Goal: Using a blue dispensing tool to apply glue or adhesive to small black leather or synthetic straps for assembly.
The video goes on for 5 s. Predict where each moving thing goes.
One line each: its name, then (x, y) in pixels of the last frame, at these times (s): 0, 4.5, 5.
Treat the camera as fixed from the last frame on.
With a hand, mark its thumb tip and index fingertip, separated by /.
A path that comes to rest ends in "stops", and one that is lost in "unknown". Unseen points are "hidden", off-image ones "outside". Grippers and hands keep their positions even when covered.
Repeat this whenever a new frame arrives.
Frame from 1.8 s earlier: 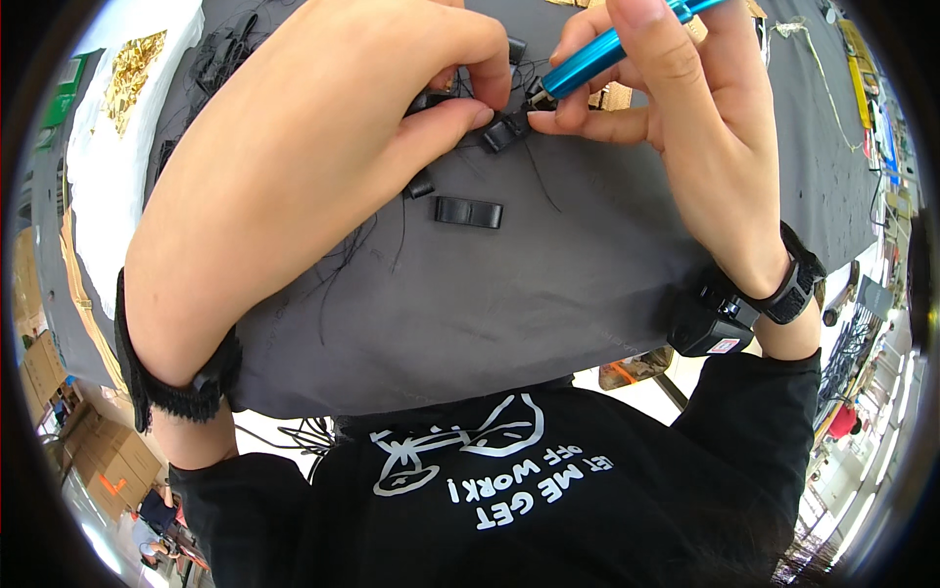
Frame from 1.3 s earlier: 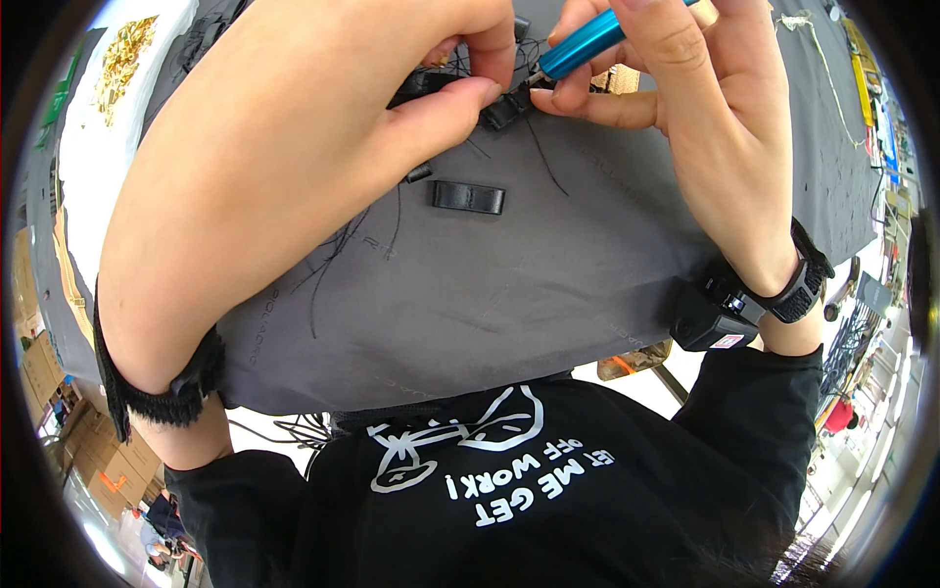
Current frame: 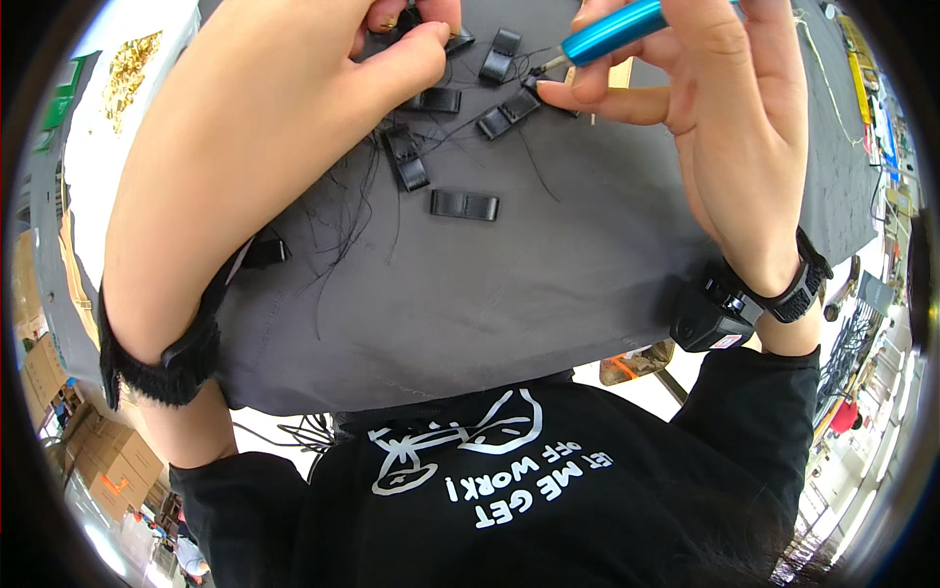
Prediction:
blue pen-shaped dispensing tool: (629, 25) (577, 19) (581, 12)
black leather strap loop: (501, 56) (489, 73) (491, 62)

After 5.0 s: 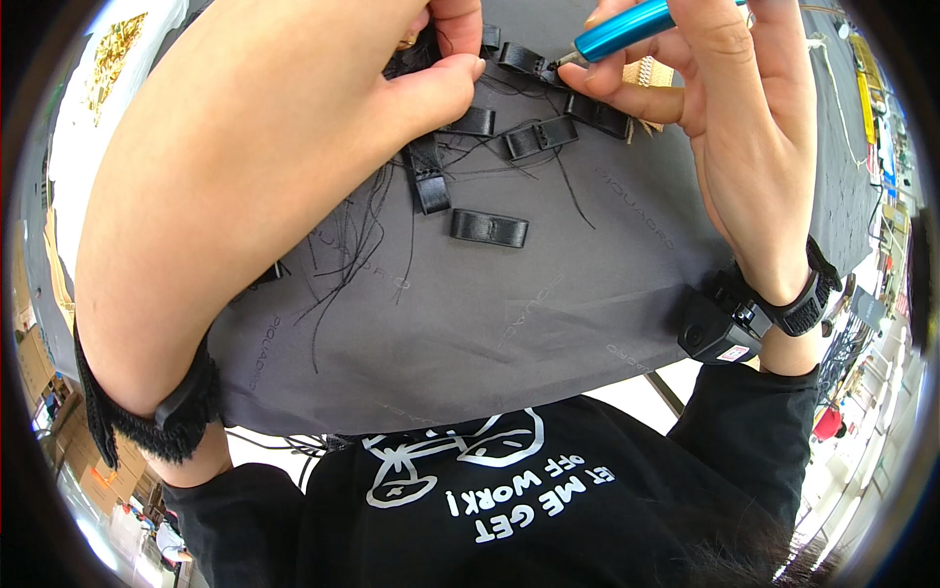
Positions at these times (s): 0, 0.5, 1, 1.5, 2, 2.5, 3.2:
blue pen-shaped dispensing tool: (639, 24) (651, 28) (638, 24) (636, 23) (637, 21) (639, 20) (684, 1)
left hand: (420, 67)/(405, 41) (425, 66)/(410, 41) (422, 65)/(403, 42) (418, 67)/(397, 44) (422, 70)/(401, 47) (409, 61)/(391, 37) (479, 83)/(477, 42)

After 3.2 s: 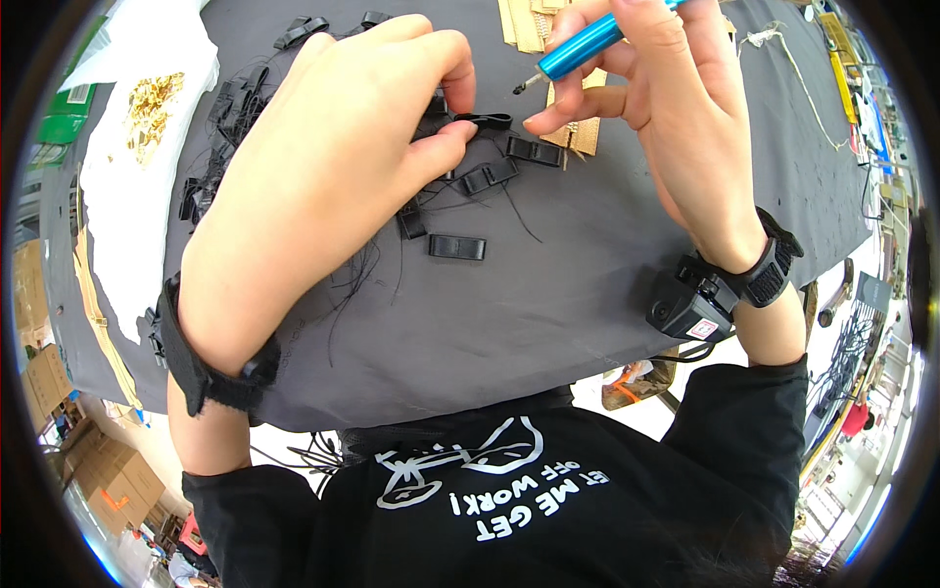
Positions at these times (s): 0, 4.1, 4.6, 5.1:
blue pen-shaped dispensing tool: (599, 37) (560, 82) stops
black leather strap loop: (485, 121) (493, 145) (492, 146) (483, 149)
right hand: outside (581, 10)/(581, 6) (573, 1)/(580, 3) (598, 12)/(596, 14)

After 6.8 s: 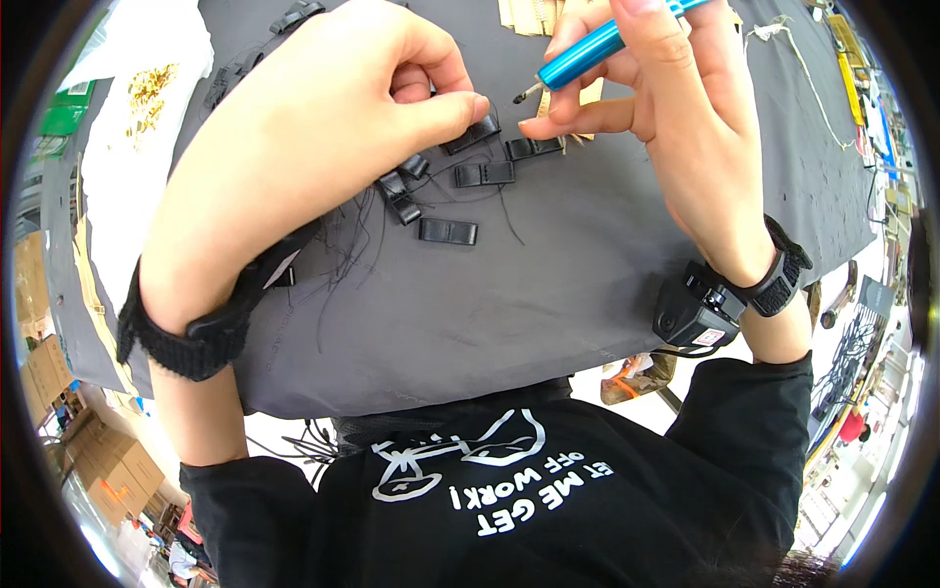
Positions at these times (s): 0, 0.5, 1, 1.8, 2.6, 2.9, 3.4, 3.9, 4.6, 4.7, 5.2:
blue pen-shaped dispensing tool: (599, 44) (571, 53) (570, 54) (546, 54) (549, 57) outside (643, 7) (601, 14) (564, 21) (569, 22) (575, 20)
black leather strap loop: (472, 135) (479, 122) (479, 117) (476, 118) (472, 133) (457, 137) stops
black leather strap loop: (414, 84) (414, 84) (414, 84) (414, 84) (414, 84) (414, 84) (440, 97) (483, 99) stops
left hand: (466, 112)/(433, 116) (454, 98)/(435, 105) (475, 92)/(433, 112) (460, 88)/(412, 122) (451, 68)/(413, 93) (212, 24)/(194, 31) (400, 124)/(387, 92) (443, 114)/(462, 58) (445, 99)/(415, 77) (442, 84)/(401, 71) (453, 85)/(431, 67)

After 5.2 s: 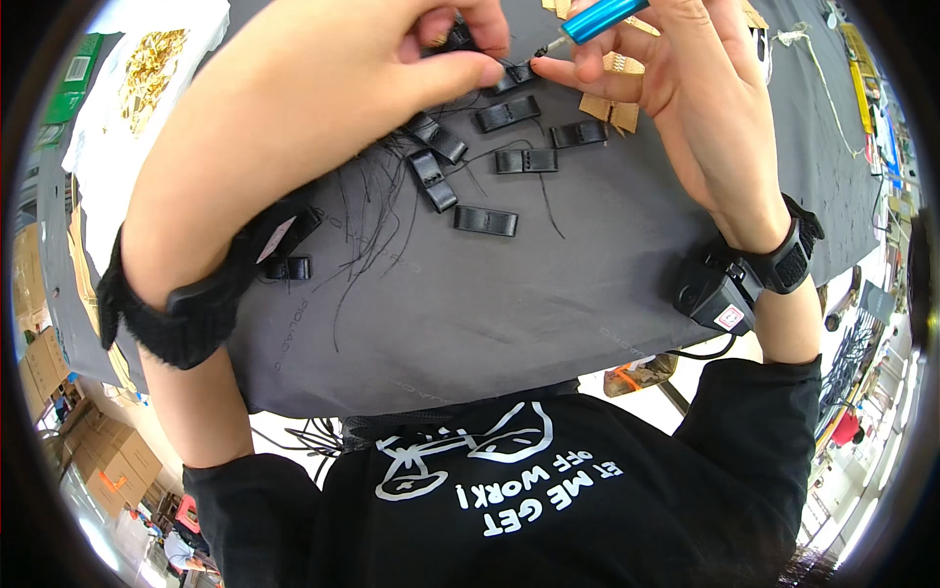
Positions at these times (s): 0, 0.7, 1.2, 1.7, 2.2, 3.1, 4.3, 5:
blue pen-shaped dispensing tool: (614, 10) (615, 12) (614, 11) (615, 13) (592, 14) (574, 21) (562, 28) (558, 30)
left hand: (481, 68)/(457, 49) (495, 58)/(460, 51) (494, 72)/(471, 53) (498, 56)/(464, 52) (494, 51)/(458, 54) (503, 57)/(464, 61) (502, 56)/(458, 57) unknown

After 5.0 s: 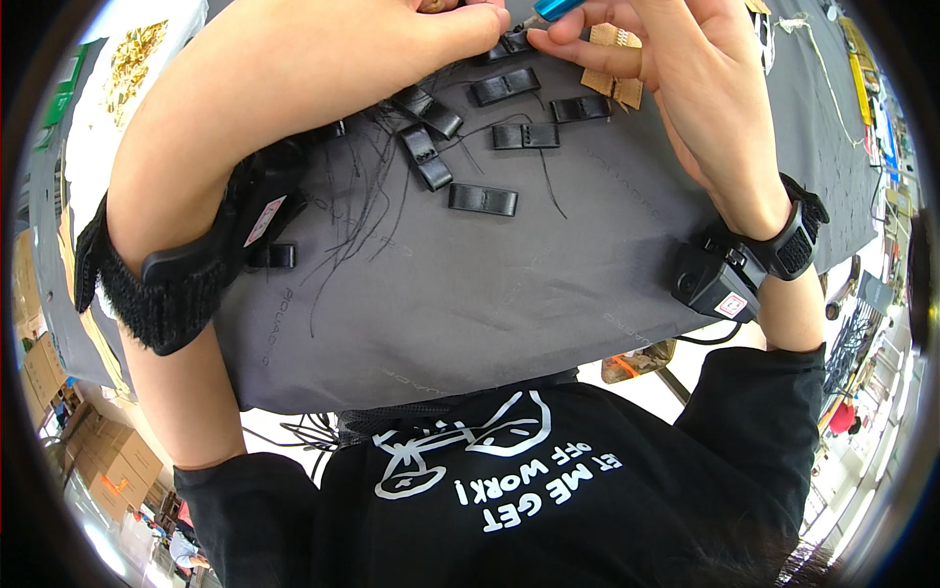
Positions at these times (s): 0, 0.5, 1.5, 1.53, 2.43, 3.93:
blue pen-shaped dispensing tool: (562, 4) (564, 4) outside outside (597, 6) outside
black leather strap loop: (504, 46) (503, 45) (511, 72) (510, 73) (516, 55) (518, 62)

